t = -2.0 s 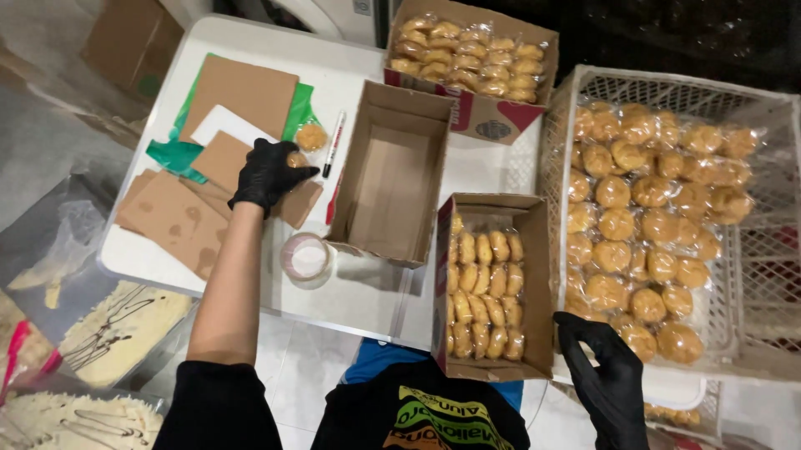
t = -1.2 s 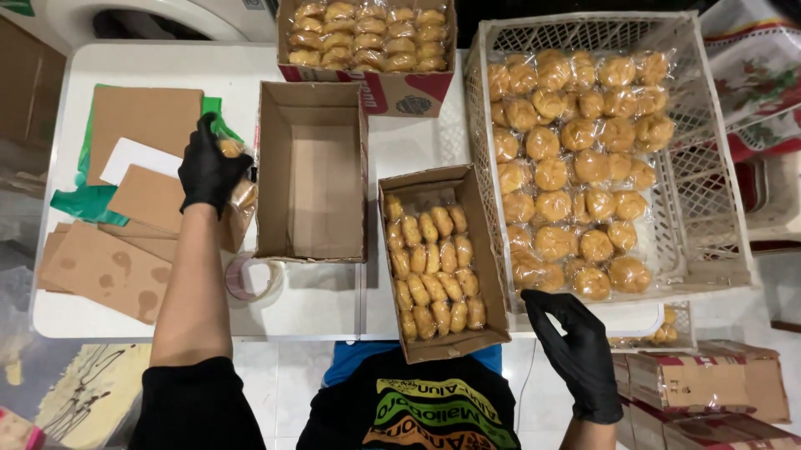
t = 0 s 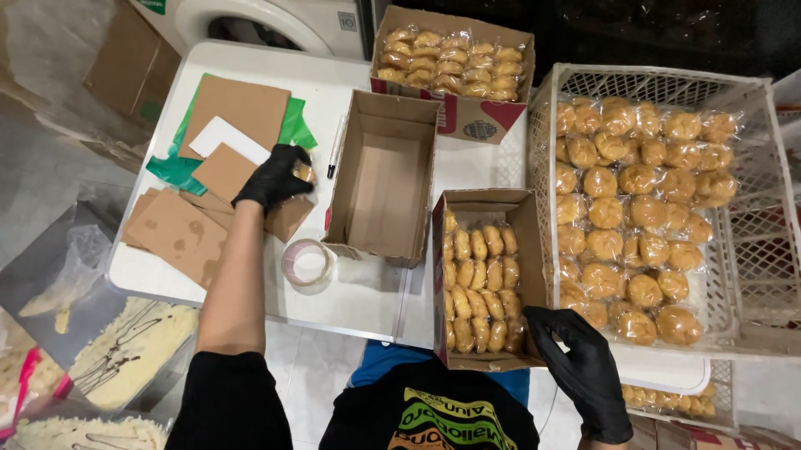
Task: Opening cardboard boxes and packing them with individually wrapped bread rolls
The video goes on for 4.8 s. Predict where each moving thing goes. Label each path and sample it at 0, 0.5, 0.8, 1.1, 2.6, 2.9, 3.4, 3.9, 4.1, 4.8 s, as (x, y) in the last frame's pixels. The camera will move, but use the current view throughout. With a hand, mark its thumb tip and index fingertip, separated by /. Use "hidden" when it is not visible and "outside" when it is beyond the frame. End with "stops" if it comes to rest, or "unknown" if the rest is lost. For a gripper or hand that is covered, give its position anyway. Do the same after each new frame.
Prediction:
wrapped bread roll: (302, 171) (491, 280) (548, 308) (498, 327) (477, 217) (471, 205) hidden hidden hidden hidden
wrapped bread roll: (370, 243) (447, 320) (489, 322) (489, 322) (489, 322) (489, 322) (489, 322) (520, 307) (532, 301) (484, 205)
left hand: (310, 189)/(308, 162) (458, 375)/(497, 299) (513, 291)/(527, 262) (518, 237)/(499, 225) (519, 289)/(489, 242) (518, 295)/(488, 252) (498, 283)/(489, 250) (493, 290)/(489, 257) (505, 295)/(501, 259) (516, 287)/(519, 256)
right hand: (534, 329)/(527, 312) (508, 312)/(510, 277) (533, 305)/(548, 287) (488, 325)/(500, 301) (459, 207)/(473, 197) (459, 199)/(465, 207) (452, 220)/(453, 207) (495, 316)/(495, 303) (543, 316)/(532, 299) (474, 211)/(488, 196)

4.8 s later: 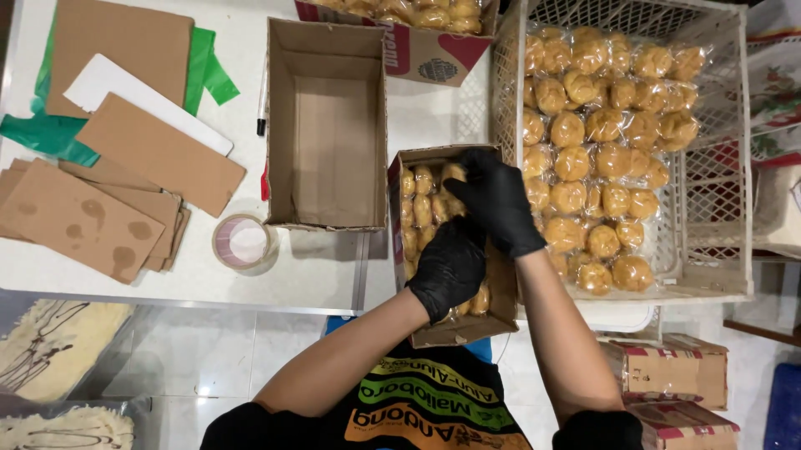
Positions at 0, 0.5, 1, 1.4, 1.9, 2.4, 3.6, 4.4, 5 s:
wrapped bread roll: hidden hidden hidden (517, 254) (486, 181) (466, 190) hidden hidden hidden
wrapped bread roll: hidden hidden hidden hidden hidden hidden (550, 272) (503, 196) (504, 192)
left hand: (486, 254)/(489, 221) (495, 256)/(497, 224) (482, 291)/(486, 259) (517, 280)/(519, 215) (476, 242)/(482, 209) (476, 242)/(478, 210) (473, 223)/(488, 191) (462, 225)/(479, 193) (473, 216)/(483, 191)
right hand: (441, 178)/(456, 159) (435, 181)/(444, 179) (502, 225)/(500, 212) (524, 269)/(542, 233) (479, 188)/(497, 163) (489, 187)/(489, 190) (527, 287)/(546, 256) (506, 217)/(496, 209) (459, 186)/(459, 186)

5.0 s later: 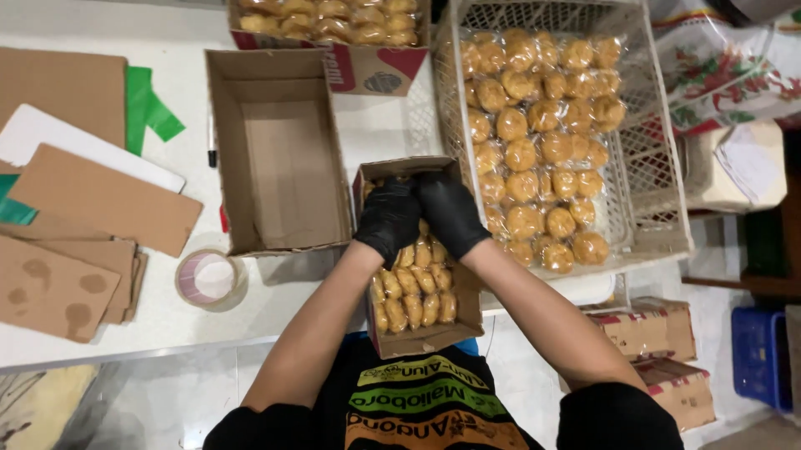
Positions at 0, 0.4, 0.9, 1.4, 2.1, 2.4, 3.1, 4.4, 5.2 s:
small cardboard box partly filled with rolls: (418, 257) (418, 257) (420, 251) (418, 229) stops
handful of wrapped bread rolls: (587, 235) (587, 235) (587, 235) (592, 232) (611, 229) (629, 214) (526, 235) (428, 279) (421, 283)
left hand: (436, 215)/(442, 190) (448, 214)/(448, 191) (460, 383)/(467, 323) (448, 318)/(467, 287) (457, 307)/(469, 285) (504, 316)/(504, 271) (484, 269)/(475, 216) (431, 314)/(437, 269) (434, 316)/(440, 274)
right hand: (419, 189)/(419, 189) (416, 195)/(417, 192) (564, 177)/(578, 164) (565, 237)/(604, 197) (601, 229)/(596, 201) (614, 230)/(612, 182) (528, 237)/(525, 197) (450, 303)/(444, 273) (533, 256)/(551, 249)

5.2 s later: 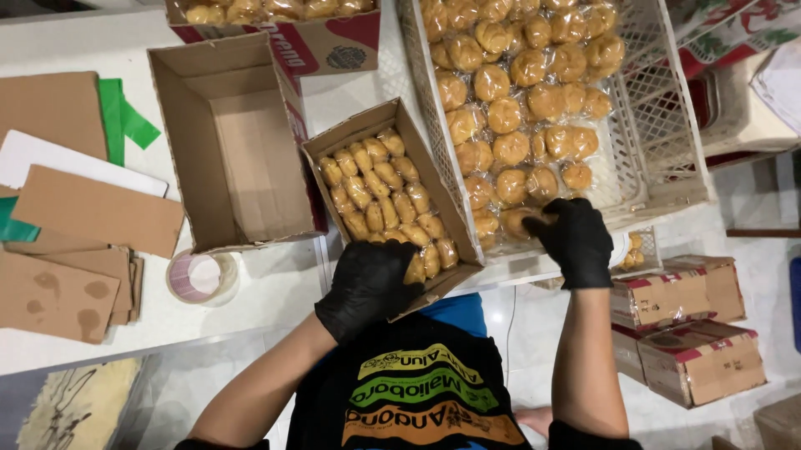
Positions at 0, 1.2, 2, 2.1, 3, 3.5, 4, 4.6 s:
handful of wrapped bread rolls: (408, 262) (418, 265) (417, 267) (418, 267) (419, 268) (421, 270) (409, 276) (394, 284)
wrapped bread roll: (551, 219) (536, 192) (432, 261) (432, 258) hidden hidden hidden (419, 272)
wrapped bread roll: hidden hidden (551, 225) (551, 225) (533, 215) (454, 244) hidden hidden
left hand: (420, 295)/(424, 251) (419, 294)/(413, 259) (430, 289)/(420, 258) (429, 289)/(420, 253) (428, 290)/(425, 253) (427, 290)/(425, 254) (430, 287)/(424, 258) (400, 331)/(389, 303)
right hand: (522, 223)/(544, 214) (513, 188)/(534, 177) (435, 279)/(429, 251) (437, 274)/(431, 250) (553, 216)/(552, 164) (453, 258)/(449, 221) (442, 251)/(439, 233) (414, 294)/(399, 257)

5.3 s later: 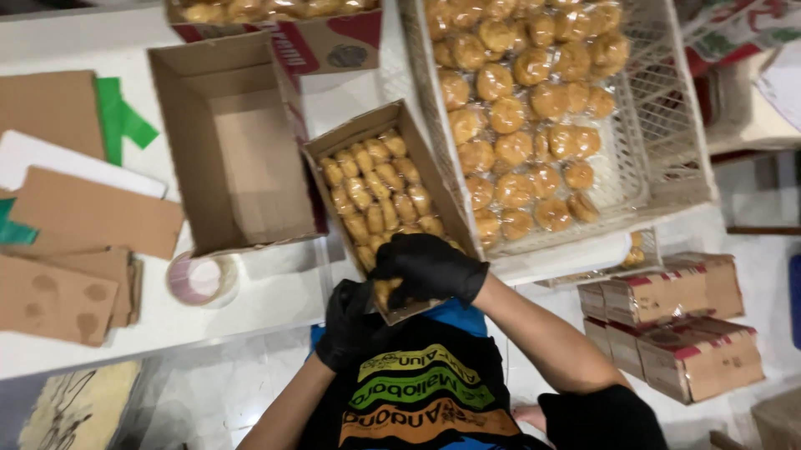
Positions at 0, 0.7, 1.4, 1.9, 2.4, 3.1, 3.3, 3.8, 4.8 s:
handful of wrapped bread rolls: (568, 206) (553, 206) (553, 194) (559, 210) (510, 189) (488, 231) (467, 233) (389, 242) (398, 243)
left hand: (393, 301)/(384, 271) (405, 278)/(391, 253) (396, 299)/(379, 285) (431, 275)/(412, 222) (466, 195)/(436, 127) (396, 262)/(391, 221) (390, 266)/(383, 222) (387, 273)/(387, 198) (404, 263)/(394, 230)
right hand: (385, 282)/(375, 277) (535, 227)/(550, 171) (543, 226)/(546, 168) (565, 238)/(551, 165) (565, 220)/(563, 138) (483, 239)/(481, 193) (464, 234)/(463, 194) (375, 261)/(388, 226) (518, 231)/(534, 219)

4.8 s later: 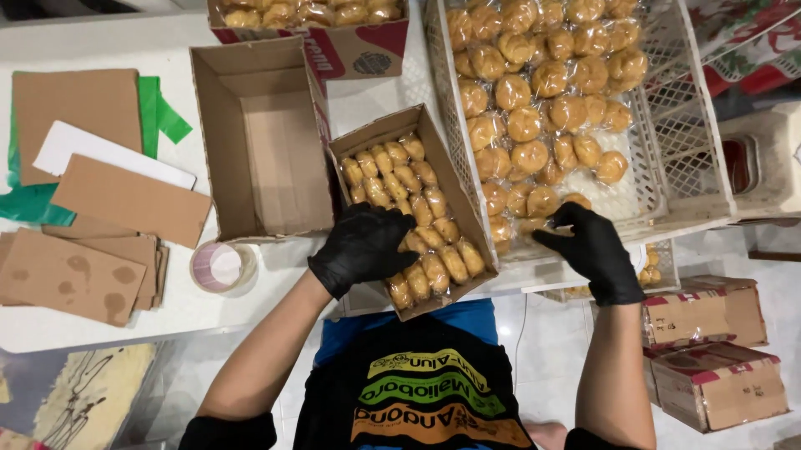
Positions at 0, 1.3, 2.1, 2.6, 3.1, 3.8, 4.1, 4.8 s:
wrapped bread roll: (542, 202) (540, 204) (433, 220) (430, 232) hidden hidden hidden (434, 235)
wrapped bread roll: (574, 205) (574, 205) (574, 205) (574, 205) (570, 207) (458, 229) (456, 228) (451, 226)
wrapped bread roll: (558, 242) (558, 242) (558, 242) (558, 242) (558, 242) (558, 242) (558, 242) (547, 227)
left hand: (417, 261)/(408, 229) (417, 255)/(409, 224) (423, 253)/(406, 226) (423, 250)/(416, 223) (443, 233)/(416, 223) (437, 245)/(436, 220) (438, 232)/(436, 191) (439, 278)/(414, 259)
right hand: (530, 235)/(547, 224) (520, 217)/(549, 199) (438, 222)/(433, 197) (437, 238)/(438, 215) (552, 225)/(579, 205) (464, 240)/(448, 204) (449, 233)/(447, 218) (531, 244)/(556, 222)

